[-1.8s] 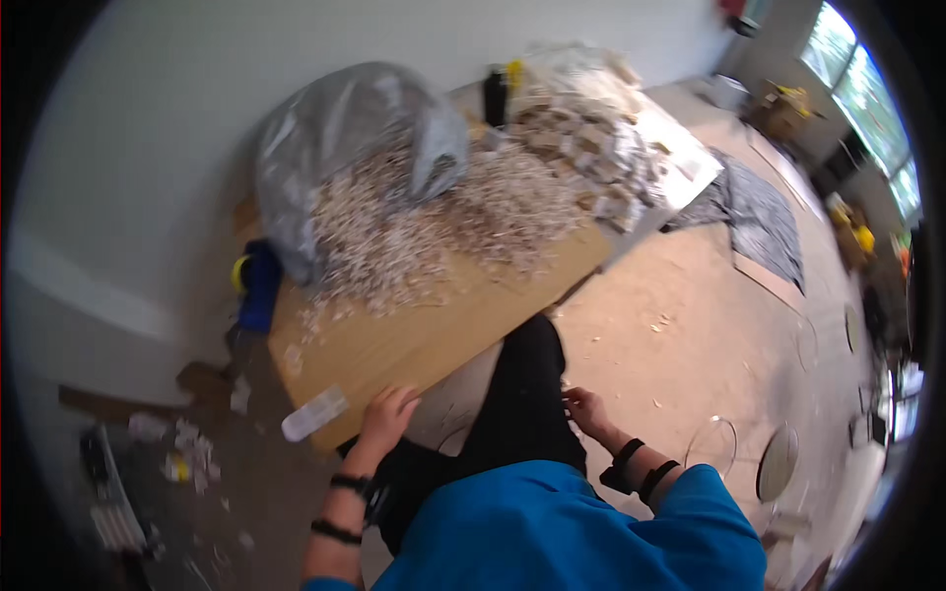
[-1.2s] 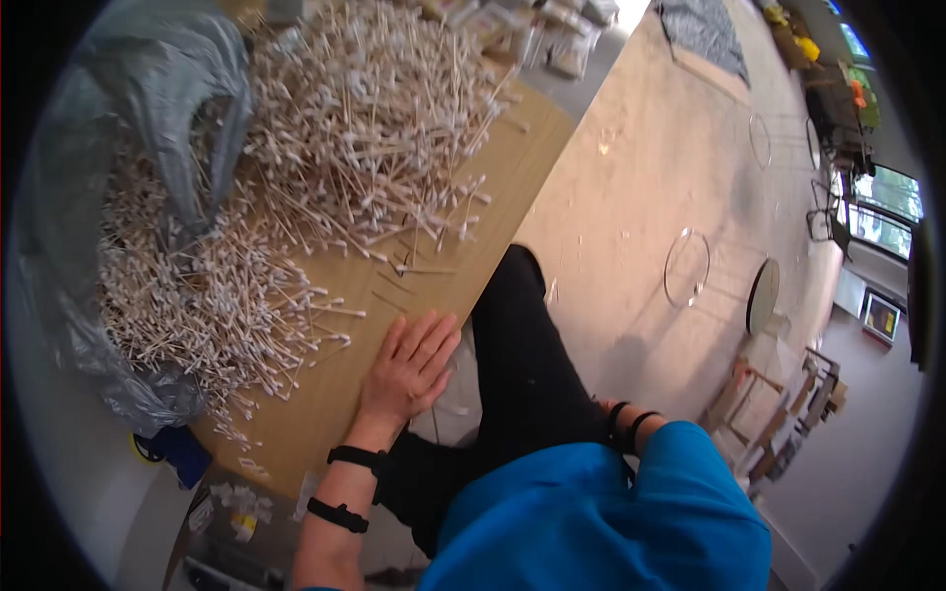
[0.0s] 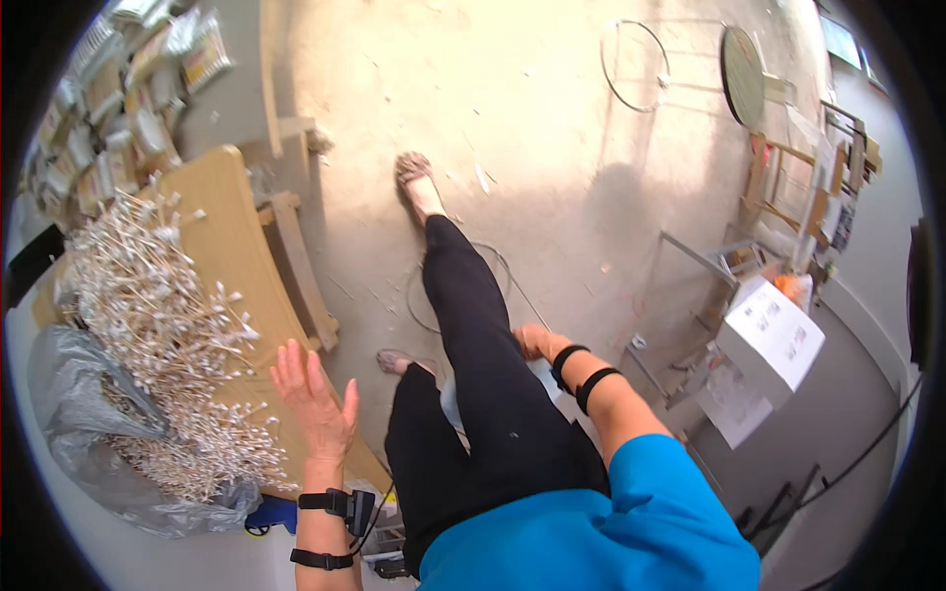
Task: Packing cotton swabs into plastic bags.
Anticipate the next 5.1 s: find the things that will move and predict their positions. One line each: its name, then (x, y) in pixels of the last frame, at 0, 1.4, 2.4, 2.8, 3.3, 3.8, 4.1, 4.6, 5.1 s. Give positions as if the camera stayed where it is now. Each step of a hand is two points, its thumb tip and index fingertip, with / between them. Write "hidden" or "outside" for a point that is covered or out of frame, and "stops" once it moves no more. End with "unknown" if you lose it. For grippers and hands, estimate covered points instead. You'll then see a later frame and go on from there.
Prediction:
round stool with blue-gray seat: (535, 384) (563, 106) outside outside outside outside hidden hidden hidden
left hand: (350, 384)/(311, 351) (338, 388)/(302, 324) (373, 305)/(334, 287) (441, 99)/(401, 157) (429, 179)/(397, 264) (380, 149)/(346, 234) (377, 147)/(345, 234) (378, 56)/(347, 67) (440, 5)/(434, 10)
right hand: (517, 356)/(514, 349) (552, 72)/(556, 79) outside outside outside outside outside (411, 4)/(402, 5) outside/(442, 2)

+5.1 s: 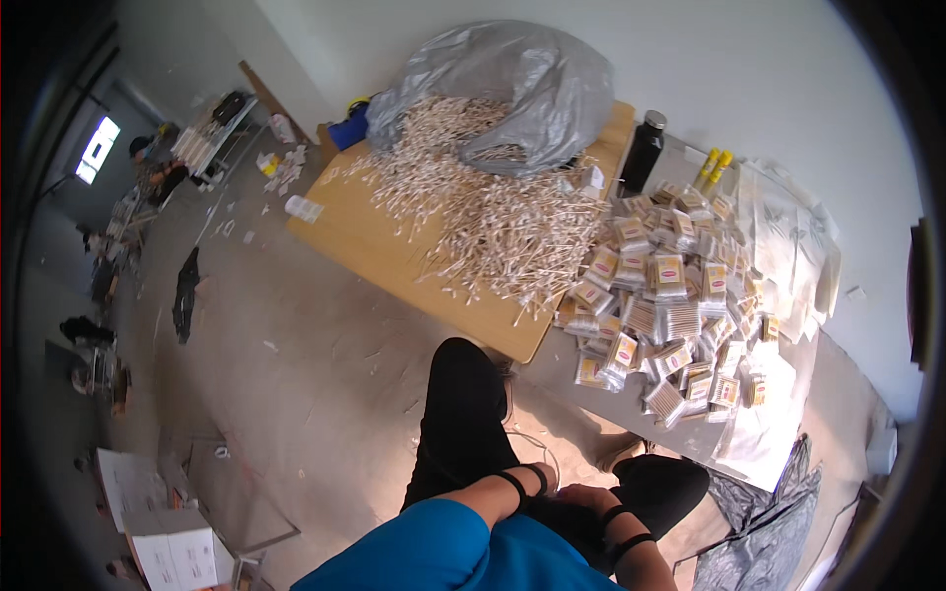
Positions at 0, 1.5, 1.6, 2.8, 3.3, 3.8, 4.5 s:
clear plastic zip bag: (761, 414) (761, 414) (761, 414) (751, 409) (764, 381) (756, 388) (788, 413)
left hand: (541, 496)/(542, 492) (570, 478)/(568, 469) (571, 475)/(570, 466) (550, 452)/(552, 447) (548, 458)/(549, 451) (552, 459)/(550, 452) (599, 454)/(600, 443)
right hand: (555, 503)/(551, 500) (633, 499)/(633, 493) (633, 499)/(633, 492) (754, 410)/(753, 416) (795, 382)/(788, 375) (766, 405)/(764, 412) (826, 417)/(821, 413)

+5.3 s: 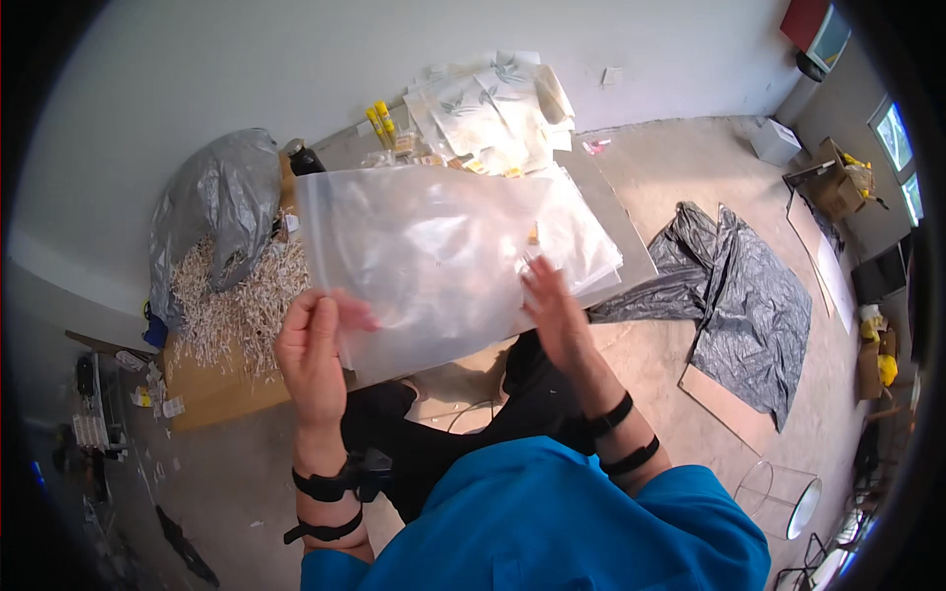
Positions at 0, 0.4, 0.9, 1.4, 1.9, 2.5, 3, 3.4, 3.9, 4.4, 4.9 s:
clear plastic zip bag: (421, 269) (348, 323) (368, 344) (390, 337) (435, 342) (458, 363) (468, 351) (477, 357) (488, 355) (476, 379) (458, 380)
left hand: (327, 309)/(343, 297) (253, 382)/(263, 366) (279, 392)/(288, 383) (297, 388)/(308, 379) (398, 381)/(400, 377) (442, 385)/(433, 391) (420, 381)/(415, 379) (466, 387)/(468, 381) (469, 395)/(466, 391) (425, 386)/(443, 393) (458, 370)/(449, 360)
right hand: (554, 271)/(536, 258) (468, 304)/(459, 306) (496, 315)/(490, 314) (504, 317)/(502, 322) (492, 349)/(492, 348) (502, 355)/(493, 351) (530, 348)/(533, 321) (530, 357)/(520, 337) (548, 335)/(534, 335) (527, 356)/(525, 367) (458, 361)/(460, 355)

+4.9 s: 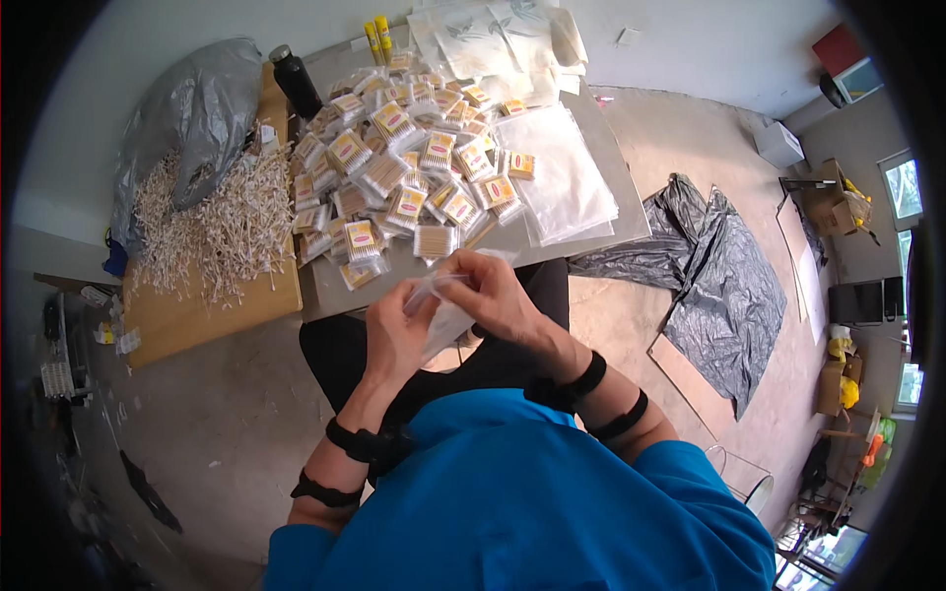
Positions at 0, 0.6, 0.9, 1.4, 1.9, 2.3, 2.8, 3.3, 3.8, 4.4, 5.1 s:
clear plastic zip bag: (442, 315) (458, 310) (469, 296) (464, 295) (464, 304) (463, 302) (474, 289) (478, 261) (499, 250) (501, 251) (503, 241)
small pack of cotton swabs: (495, 192) (495, 192) (495, 192) (495, 192) (495, 192) (495, 192) (495, 192) (495, 192) (491, 193) (506, 187) (518, 241)
left hand: (438, 304)/(429, 292) (406, 311)/(413, 287) (434, 315)/(430, 279) (425, 315)/(433, 285) (426, 301)/(437, 288) (442, 299)/(440, 299) (459, 291)/(444, 265) (454, 272)/(459, 253) (474, 264)/(472, 246) (477, 259)/(473, 241) (488, 264)/(484, 232)
right hand: (440, 294)/(442, 288) (488, 300)/(488, 288) (498, 294)/(496, 286) (509, 294)/(506, 267) (503, 295)/(490, 274) (487, 289)/(490, 275) (489, 305)/(476, 261) (486, 264)/(481, 257) (490, 195)/(508, 174) (513, 192)/(516, 190) (516, 261)/(528, 243)

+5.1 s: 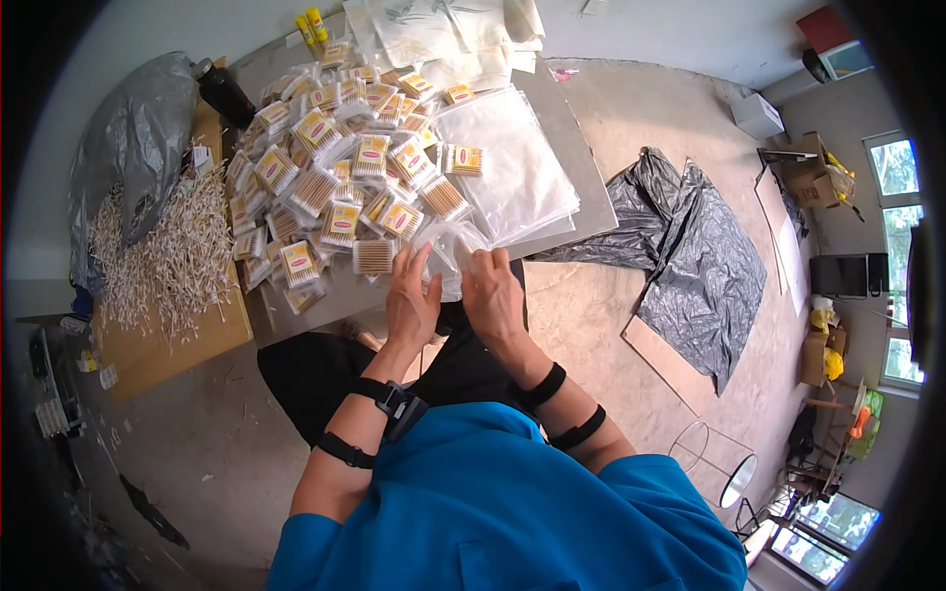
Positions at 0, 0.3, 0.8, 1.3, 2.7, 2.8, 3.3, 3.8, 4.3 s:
small pack of cotton swabs: (463, 257) (441, 264) (440, 269) (443, 269) hidden hidden hidden hidden (448, 246)
left hand: (435, 279)/(427, 245) (428, 279)/(422, 246) (432, 289)/(427, 253) (432, 298)/(430, 263) (416, 281)/(400, 265) (411, 284)/(406, 274) (423, 287)/(427, 292) (433, 293)/(439, 303) (434, 279)/(422, 274)
right hand: (465, 274)/(477, 253) (451, 275)/(452, 252) (451, 288)/(438, 254) (438, 292)/(451, 241) (442, 266)/(437, 248) (442, 267)/(438, 248) (449, 281)/(454, 279) (453, 275)/(455, 272) (479, 217)/(472, 209)

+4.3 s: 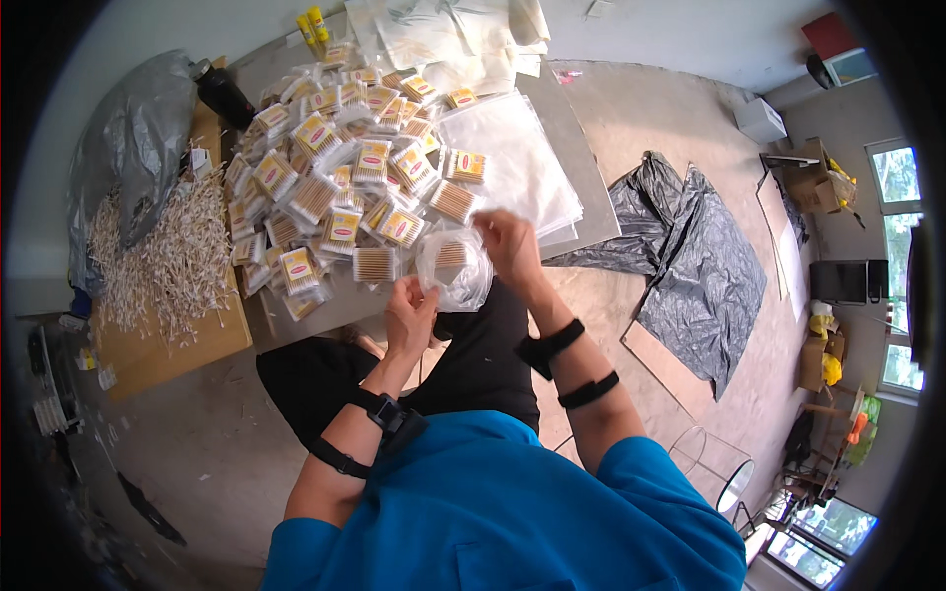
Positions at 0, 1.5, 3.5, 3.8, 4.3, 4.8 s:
small pack of cotton swabs: (452, 201) (431, 270) hidden hidden hidden hidden
left hand: (436, 287)/(424, 282) (423, 282)/(409, 270) (453, 289)/(457, 261) (450, 286)/(458, 265) (465, 280)/(465, 271) (461, 270)/(457, 269)
right hand: (483, 226)/(476, 217) (446, 293)/(439, 270) (480, 273)/(482, 271) (485, 279)/(496, 265) (492, 277)/(494, 278) (478, 275)/(479, 269)

